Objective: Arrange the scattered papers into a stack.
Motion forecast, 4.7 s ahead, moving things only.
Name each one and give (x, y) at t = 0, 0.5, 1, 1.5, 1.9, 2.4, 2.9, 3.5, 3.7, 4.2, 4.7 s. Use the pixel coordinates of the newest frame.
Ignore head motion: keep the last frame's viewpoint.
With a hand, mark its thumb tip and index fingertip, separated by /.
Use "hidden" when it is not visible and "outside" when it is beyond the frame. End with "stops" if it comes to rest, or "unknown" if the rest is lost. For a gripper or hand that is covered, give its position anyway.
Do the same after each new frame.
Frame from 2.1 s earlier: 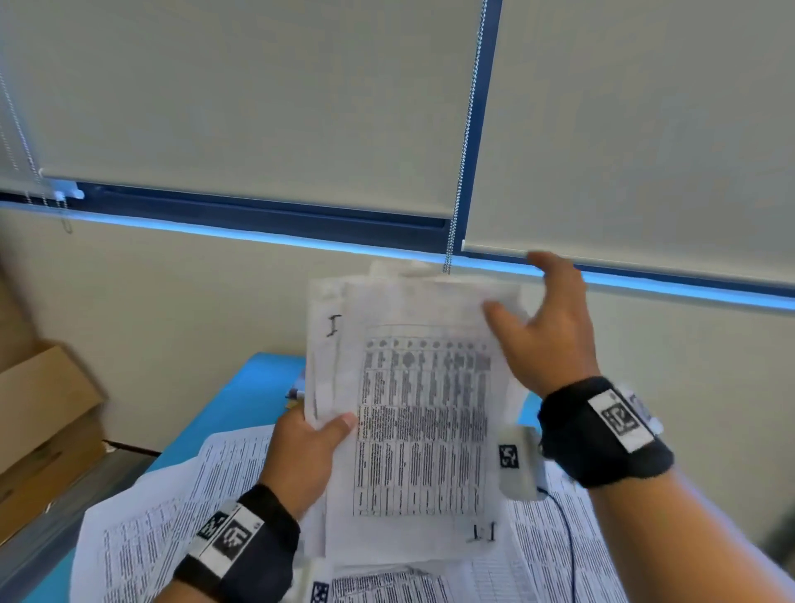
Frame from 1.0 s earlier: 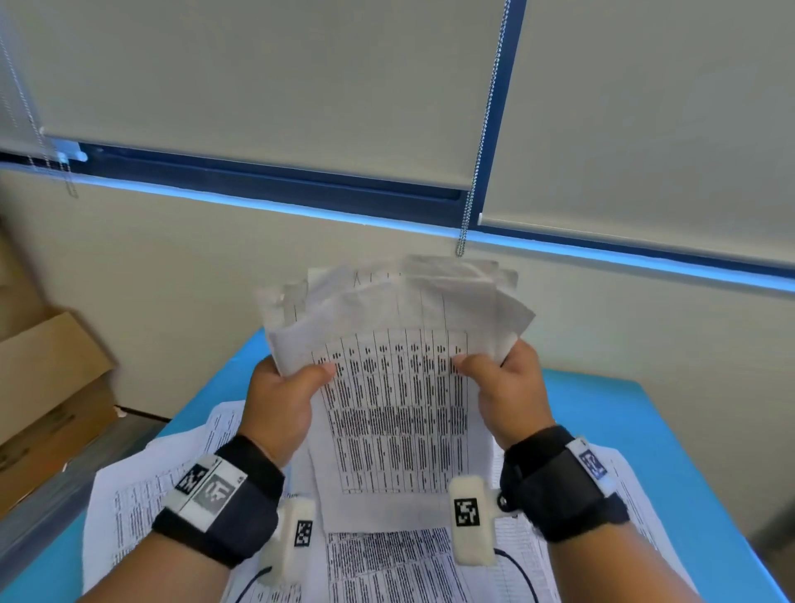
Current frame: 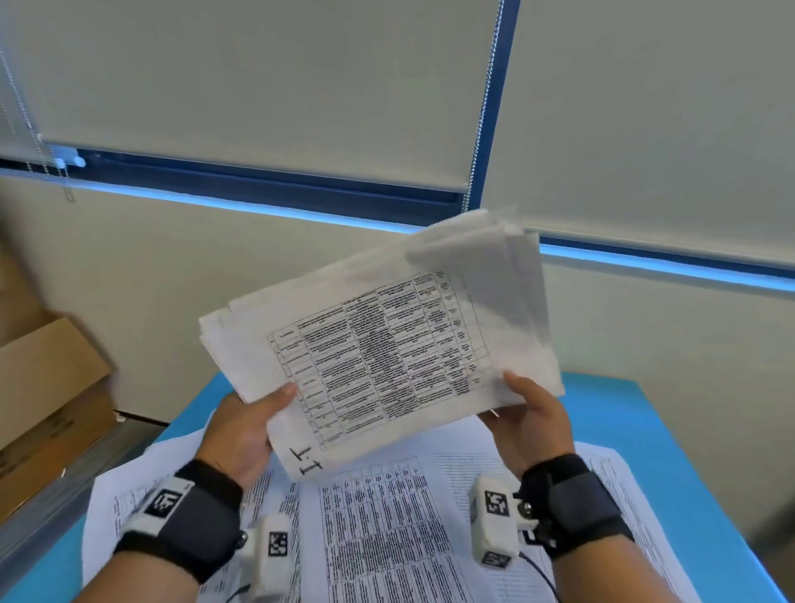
stack of printed papers: (385, 348) (390, 430) (388, 452) (391, 443) (379, 433) (401, 345) (371, 405) (280, 445) (279, 447) (257, 442) (246, 438)
printed sheets marked IT: (627, 516) (627, 516) (627, 516) (627, 516) (627, 516) (627, 516) (627, 516) (627, 516) (555, 442) (598, 474) (413, 462)
left hand: (293, 392)/(293, 366) (296, 439)/(295, 412) (269, 431)/(280, 401) (282, 419)/(285, 393) (381, 397)/(376, 386) (339, 325)/(344, 327) (320, 403)/(325, 401) (253, 472)/(257, 471) (249, 474)/(241, 471) (254, 467)/(273, 452) (228, 476)/(243, 471)
right hand: (496, 377)/(494, 357) (510, 428)/(493, 398) (517, 440)/(507, 409) (489, 435)/(477, 411) (465, 391)/(449, 384) (449, 376)/(447, 364) (426, 457)/(421, 436) (551, 466)/(541, 425) (554, 462)/(549, 438) (634, 425)/(626, 436) (444, 445)/(444, 442)

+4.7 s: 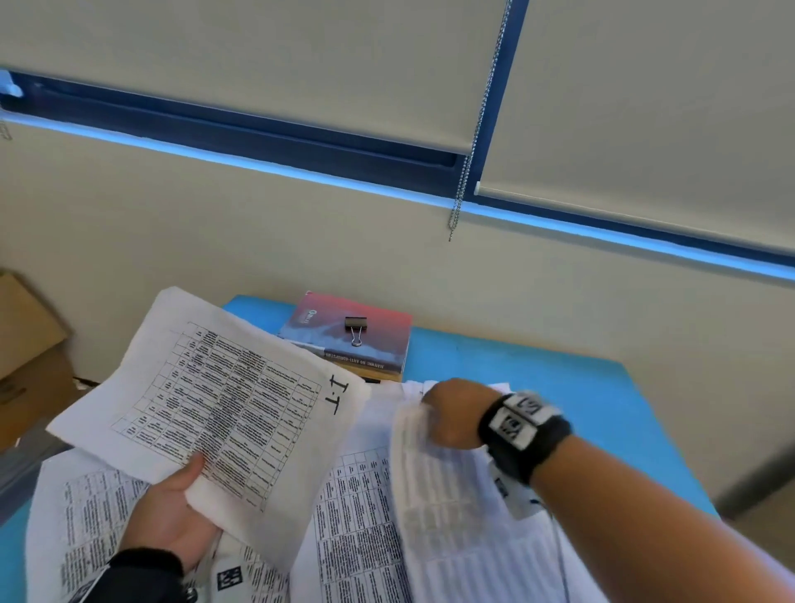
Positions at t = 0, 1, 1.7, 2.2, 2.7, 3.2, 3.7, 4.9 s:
stack of printed papers: (217, 416) (227, 421) (232, 422) (235, 424) (235, 425) (236, 425) (235, 426) (366, 326)
printed sheets marked IT: (472, 516) (398, 485) (496, 492) (464, 481) (457, 489) (457, 486) (458, 458) (577, 364)
left hand: (197, 458)/(214, 452) (213, 452)/(229, 440) (218, 455)/(234, 448) (216, 457)/(238, 440) (212, 452)/(238, 442) (216, 451)/(234, 439) (215, 452)/(232, 439) (356, 329)/(350, 345)
right hand: (437, 428)/(435, 424) (426, 435)/(441, 425) (471, 432)/(470, 419) (455, 422)/(449, 413) (428, 445)/(417, 426) (424, 442)/(415, 429) (461, 416)/(465, 411) (537, 245)/(526, 223)

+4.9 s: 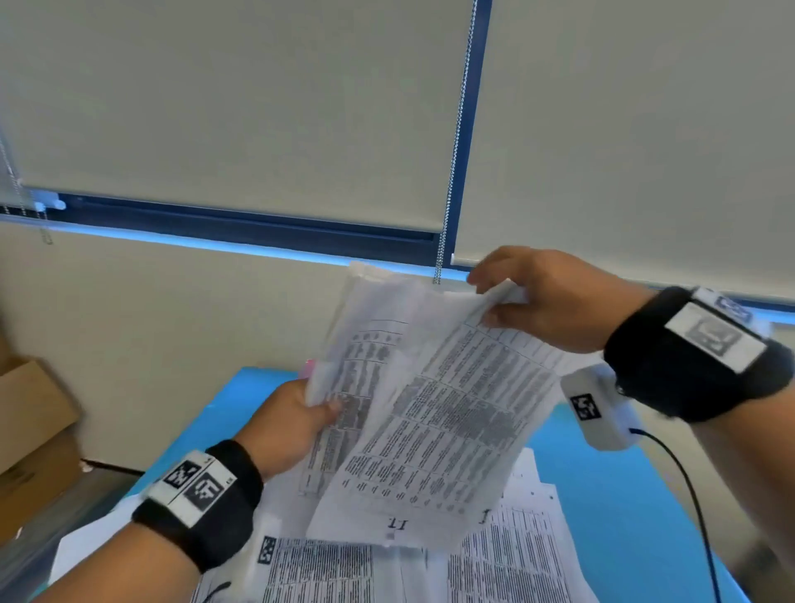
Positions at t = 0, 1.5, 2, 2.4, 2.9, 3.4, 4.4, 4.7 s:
stack of printed papers: (354, 392) (382, 420) (367, 448) (372, 453) (361, 458) (313, 502) stops
printed sheets marked ADMIN: (515, 547) (515, 547) (515, 547) (515, 547) (515, 547) (515, 547) (463, 489) (450, 487)
left hand: (345, 395)/(341, 410) (315, 424)/(327, 403) (311, 407)/(320, 390) (317, 446)/(321, 426) (312, 457)/(319, 448) (273, 521)/(276, 511) (274, 522)/(278, 517) (273, 522)/(280, 517)
right hand: (481, 318)/(471, 301) (436, 405)/(434, 396) (427, 411)/(420, 398) (430, 455)/(417, 432) (435, 423)/(424, 424) (470, 508)/(476, 463) (489, 468)/(488, 464) (457, 487)/(466, 447)

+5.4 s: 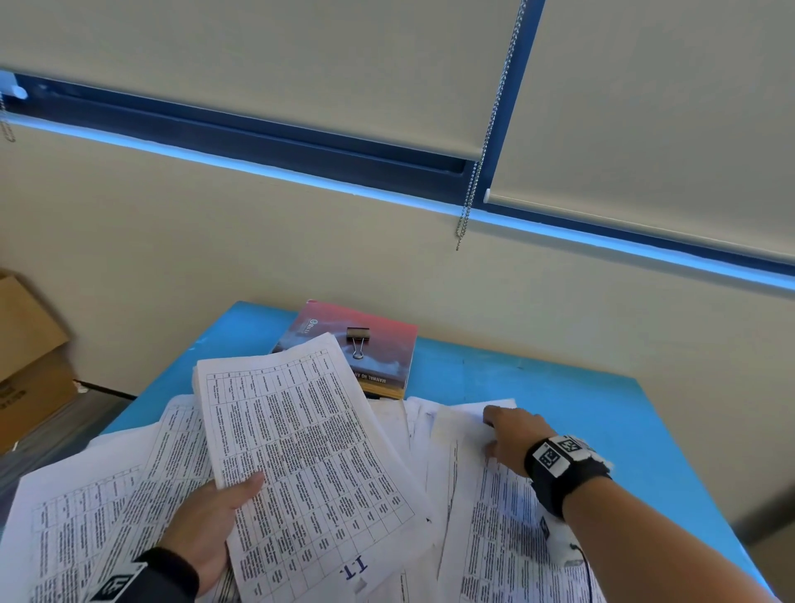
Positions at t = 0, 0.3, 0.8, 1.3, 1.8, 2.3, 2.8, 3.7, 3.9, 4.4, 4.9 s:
stack of printed papers: (313, 463) (311, 462) (310, 463) (306, 466) (322, 375) (375, 441) (387, 412) (405, 376) (399, 407) (436, 352) (378, 412)
printed sheets marked ADMIN: (509, 516) (507, 513) (512, 514) (552, 568) hidden hidden hidden hidden hidden hidden hidden
left hand: (263, 480)/(272, 471) (264, 478)/(272, 468) (264, 480)/(271, 468) (262, 484)/(270, 470) (275, 359)/(282, 355) (385, 386)/(377, 397) (383, 341)/(428, 353) (321, 423)/(343, 395) (330, 434)/(336, 394) (294, 393)/(245, 357) (265, 405)/(272, 384)
right hand: (492, 442)/(489, 431) (509, 450)/(510, 443) (511, 440)/(505, 431) (532, 462)/(521, 432) (600, 353)/(598, 344) (549, 280)/(513, 234) (538, 275)/(538, 268) (472, 376)/(472, 365) (476, 396)/(469, 364) (522, 355)/(522, 334) (514, 432)/(518, 410)

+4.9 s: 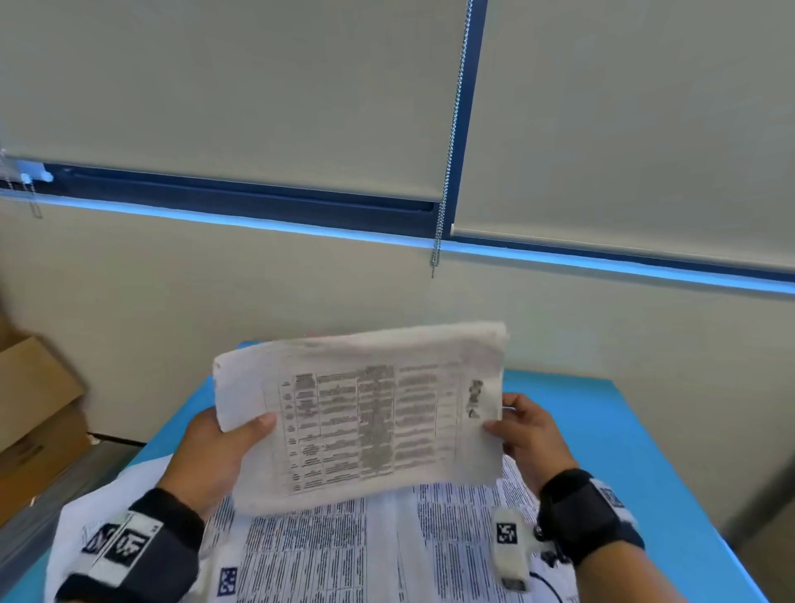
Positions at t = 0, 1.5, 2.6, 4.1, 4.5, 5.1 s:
stack of printed papers: (366, 418) (430, 431) (515, 491) hidden hidden hidden
left hand: (272, 418)/(277, 399) (350, 452)/(353, 432) (311, 439)/(323, 437) unknown
right hand: (485, 428)/(486, 407) (479, 445)/(468, 419) (541, 510)/(545, 511) unknown

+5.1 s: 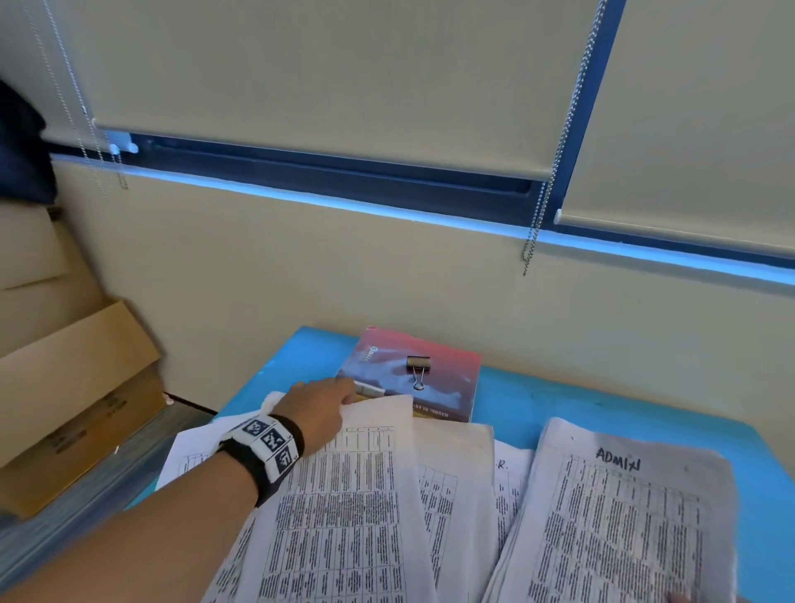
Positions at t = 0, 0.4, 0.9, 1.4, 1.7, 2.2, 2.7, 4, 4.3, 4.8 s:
stack of printed papers: hidden hidden hidden hidden hidden (676, 472) (569, 534) (516, 499) (514, 521) (497, 505)

